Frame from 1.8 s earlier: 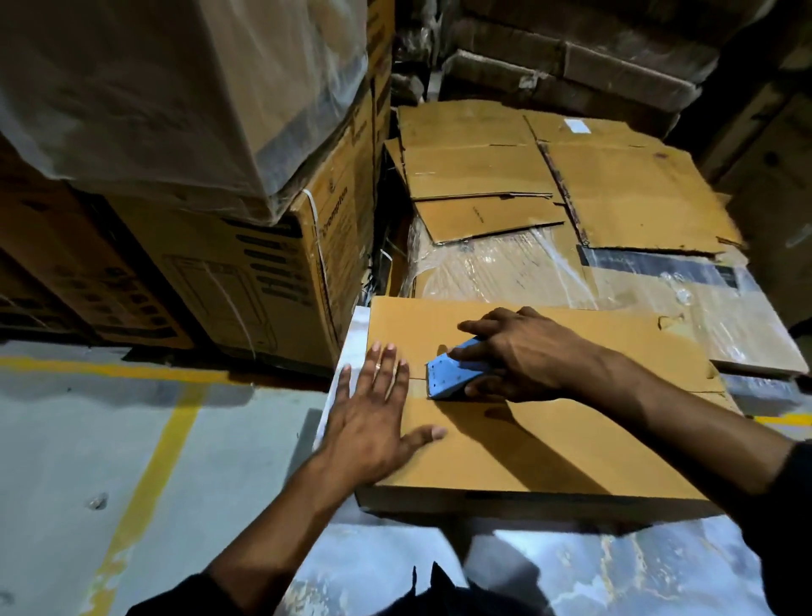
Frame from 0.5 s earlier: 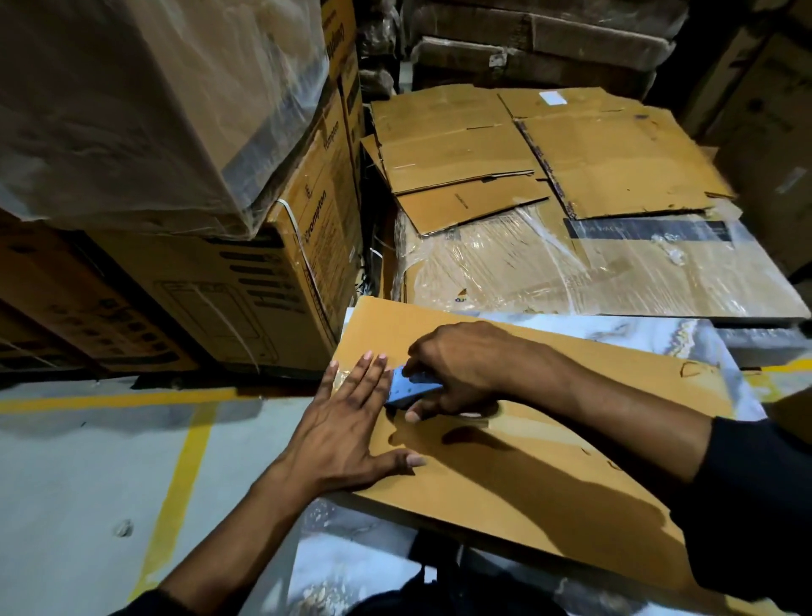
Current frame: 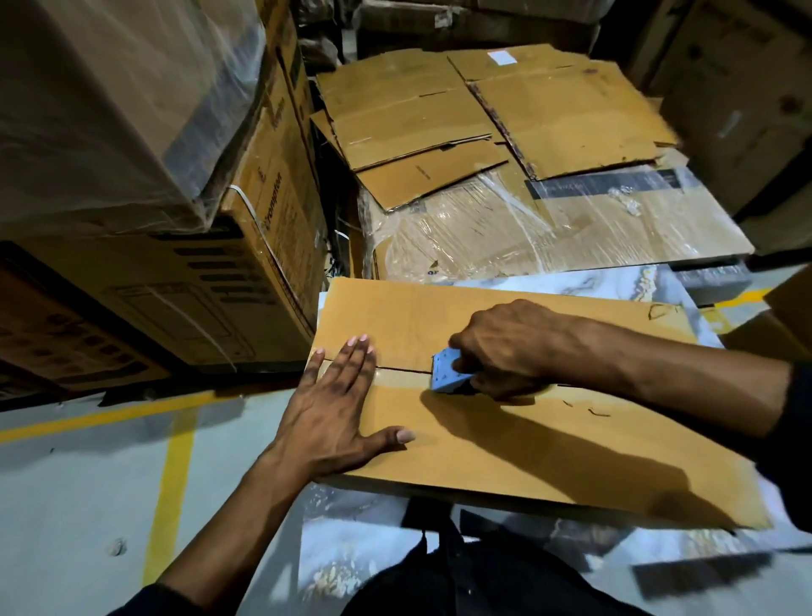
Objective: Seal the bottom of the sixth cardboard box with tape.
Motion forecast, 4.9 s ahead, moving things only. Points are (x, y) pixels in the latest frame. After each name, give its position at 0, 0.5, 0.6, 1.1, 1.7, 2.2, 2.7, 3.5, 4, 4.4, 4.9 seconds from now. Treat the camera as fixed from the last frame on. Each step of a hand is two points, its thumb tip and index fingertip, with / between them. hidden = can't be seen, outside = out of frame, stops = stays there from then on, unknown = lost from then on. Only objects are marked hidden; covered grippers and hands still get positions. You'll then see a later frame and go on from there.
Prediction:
brown cardboard box: (527, 404) (504, 409) (496, 408) (490, 404) (493, 404) (472, 404) (449, 393) (422, 383) (431, 381) (441, 375) (444, 383)
blue tape dispenser: (454, 371) (454, 365) (448, 367) (450, 365) (539, 374) (521, 371) (608, 382) (591, 371) (670, 378) (702, 383) (775, 402)
left hand: (407, 430)/(373, 345) (466, 453)/(425, 359) (441, 454)/(408, 361) (462, 436)/(424, 347) (502, 443)/(454, 348) (521, 446)/(483, 355) (508, 443)/(470, 356) (565, 448)/(529, 358) (574, 453)/(542, 362) (629, 453)/(581, 353) (671, 467)/(632, 371)
right hand: (479, 374)/(489, 366) (453, 381)/(452, 348) (450, 376)/(446, 344) (462, 381)/(457, 370) (565, 396)/(533, 367) (531, 388)/(525, 373) (649, 396)/(618, 378) (615, 377)/(616, 373) (700, 391)/(685, 374) (751, 402)/(684, 374) outside/(747, 393)

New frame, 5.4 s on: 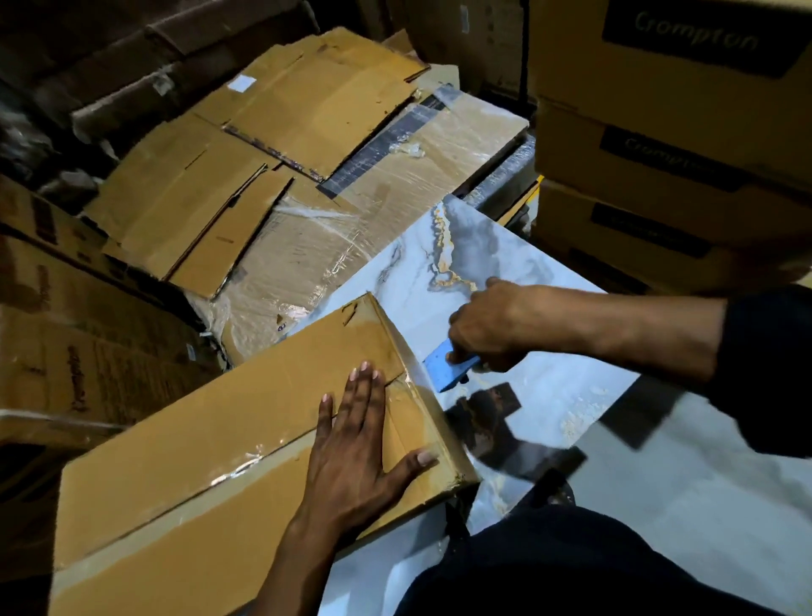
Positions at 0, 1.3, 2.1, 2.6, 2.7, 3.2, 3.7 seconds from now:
brown cardboard box: (260, 467) (263, 464) (315, 302) (317, 294) stops
blue tape dispenser: (452, 363) (493, 349) (408, 284) (306, 369) (295, 380) (307, 392) (321, 401)
left hand: (424, 446)/(376, 370) (415, 371)/(359, 325) (385, 393)/(380, 347) (258, 390)/(308, 403) (278, 407)/(303, 404) (216, 444)/(233, 466) (238, 447)/(257, 469)
right hand: (487, 358)/(473, 357) (497, 347)/(464, 344) (419, 273)/(357, 276) (320, 361)/(257, 361) (305, 377)/(246, 371) (314, 411)/(291, 388) (335, 412)/(309, 396)

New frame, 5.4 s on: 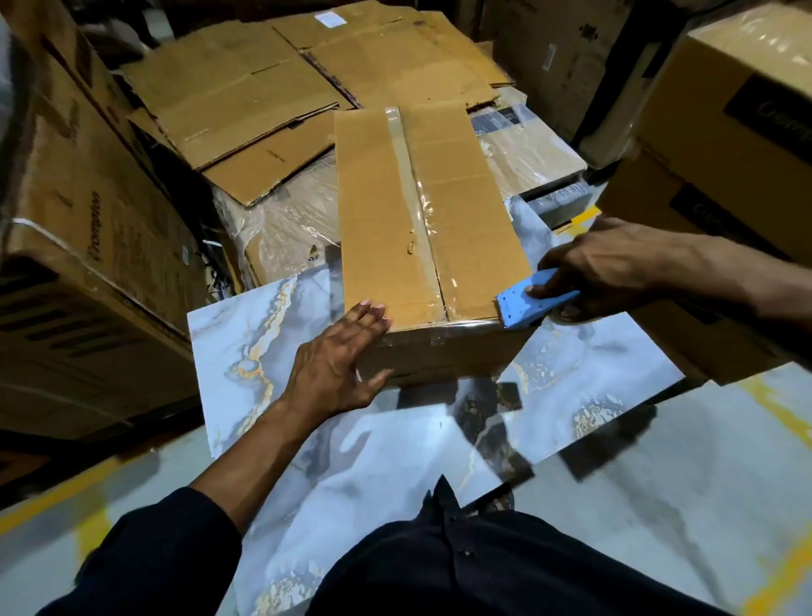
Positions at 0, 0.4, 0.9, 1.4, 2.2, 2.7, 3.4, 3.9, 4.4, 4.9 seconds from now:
brown cardboard box: (421, 226) (422, 226) (426, 227) (434, 230) (461, 221) (469, 221) (452, 226) (429, 236) (415, 245) (421, 241)
blue tape dispenser: (535, 301) (535, 301) (626, 294) (589, 316) (589, 335) (583, 327) (563, 331) stops
left hand: (386, 366)/(384, 317) (493, 367)/(477, 296) (509, 364)/(489, 299) (506, 358)/(493, 299) (589, 348)/(541, 309) (569, 351)/(541, 319) (548, 282)/(541, 266) (547, 286)/(547, 262) (557, 307)/(547, 264) (554, 341)/(549, 258)
right hand: (552, 315)/(523, 294) (555, 312)/(535, 292) (644, 309)/(604, 289) (614, 325)/(593, 306) (602, 335)/(578, 325) (597, 327)/(569, 314) (573, 313)/(546, 314) (543, 363)/(569, 309) (467, 390)/(480, 353) (508, 395)/(530, 353)

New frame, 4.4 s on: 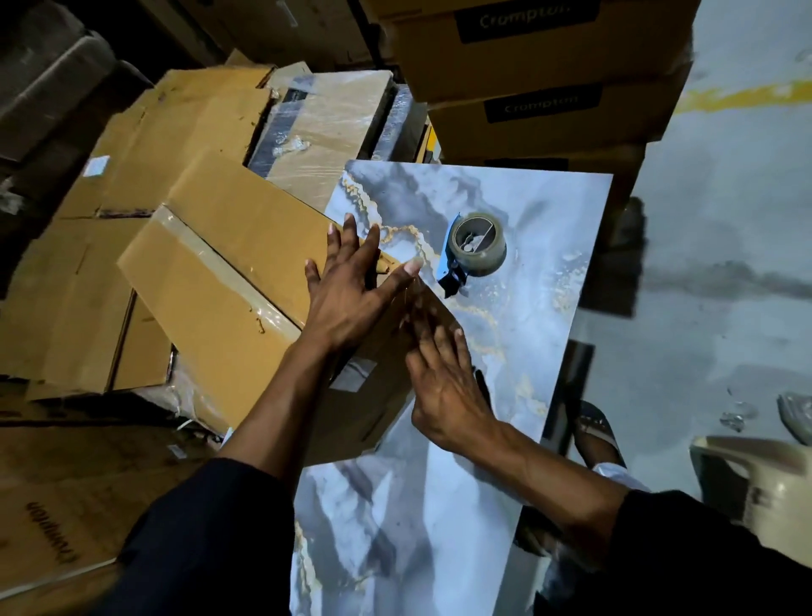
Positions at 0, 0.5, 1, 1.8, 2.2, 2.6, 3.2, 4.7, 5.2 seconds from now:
brown cardboard box: (273, 311) (272, 306) (263, 308) (259, 303) (252, 305) (250, 306) (244, 348) (212, 437) (276, 380)
left hand: (412, 262)/(378, 223) (440, 293)/(369, 220) (245, 421)/(242, 382) (281, 471)/(253, 399) (276, 466)/(250, 396) (293, 446)/(252, 401) (179, 461)/(188, 458) (218, 466)/(174, 541) (220, 432)/(160, 469)
right hand: (423, 397)/(408, 350) (455, 372)/(442, 314) (355, 351)/(343, 292) (334, 421)/(258, 398) (334, 443)/(262, 393) (316, 453)/(255, 397) (332, 350)/(354, 336) (267, 298)/(289, 289) (384, 309)/(380, 310)

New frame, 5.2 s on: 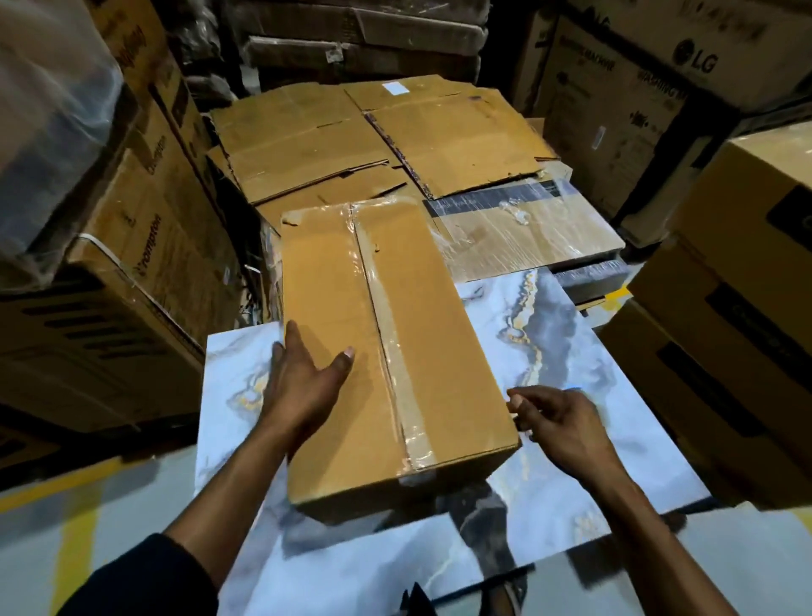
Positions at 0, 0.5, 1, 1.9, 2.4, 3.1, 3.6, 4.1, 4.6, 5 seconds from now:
blue tape dispenser: (571, 394) (568, 410) (586, 376) (378, 522) (428, 487) (412, 472) (409, 467) (363, 500) (487, 459) (498, 455)
left hand: (350, 344)/(292, 317) (495, 365)/(432, 329) (519, 376)/(511, 372) (306, 484)/(327, 483) (249, 508)/(262, 511) (264, 488)/(263, 513) (296, 533)/(309, 557) (328, 547)/(321, 469) (330, 541)/(322, 469) (470, 514)/(446, 424)
right hand: (512, 402)/(506, 398) (569, 402)/(545, 382) (603, 364)/(566, 344) (395, 542)/(356, 443) (458, 492)/(402, 433) (434, 470)/(383, 424) (436, 468)/(382, 424) (370, 517)/(339, 474) (507, 483)/(470, 459) (517, 479)/(475, 452)

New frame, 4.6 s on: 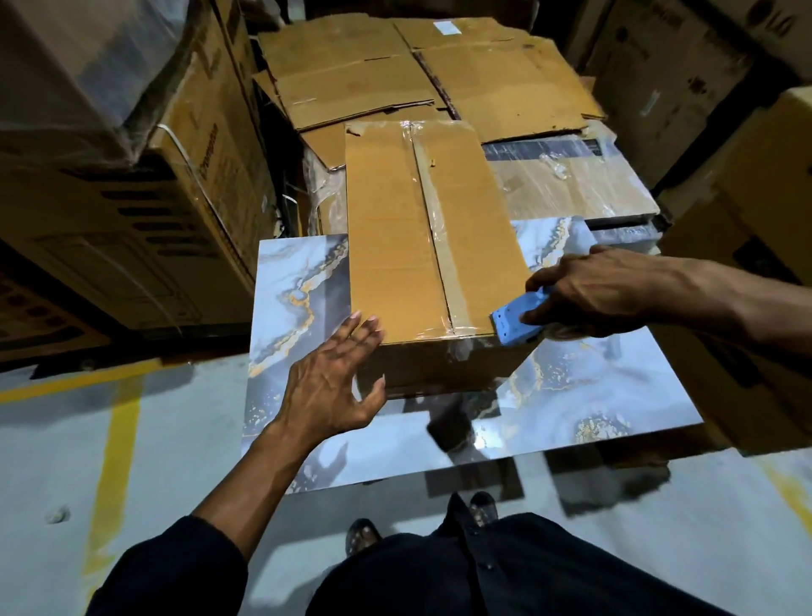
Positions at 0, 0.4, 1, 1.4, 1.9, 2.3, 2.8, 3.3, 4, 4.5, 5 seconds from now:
brown cardboard box: (431, 241) (430, 237) (435, 239) (441, 241) (457, 247) (467, 240) (427, 241) (420, 246) (425, 238) stops
blue tape dispenser: (524, 318) (531, 316) (616, 319) (571, 331) (576, 374) (562, 369) stops
left hand: (383, 377)/(379, 325) (502, 367)/(487, 301) (496, 380)/(489, 309) (510, 370)/(492, 315) (575, 371)/(544, 340) (603, 316)/(577, 316) (556, 320)/(561, 309) (557, 334)/(553, 308) (458, 283)/(470, 263) (348, 334)/(396, 301) (355, 363)/(397, 304)
right hand: (541, 332)/(508, 320) (549, 332)/(513, 315) (647, 336)/(609, 322) (604, 334)/(573, 333) (590, 374)/(574, 374) (564, 356)/(554, 360) (522, 379)/(561, 329) (461, 383)/(520, 350) (504, 340)/(552, 333) (381, 335)/(429, 278) (373, 344)/(409, 284)

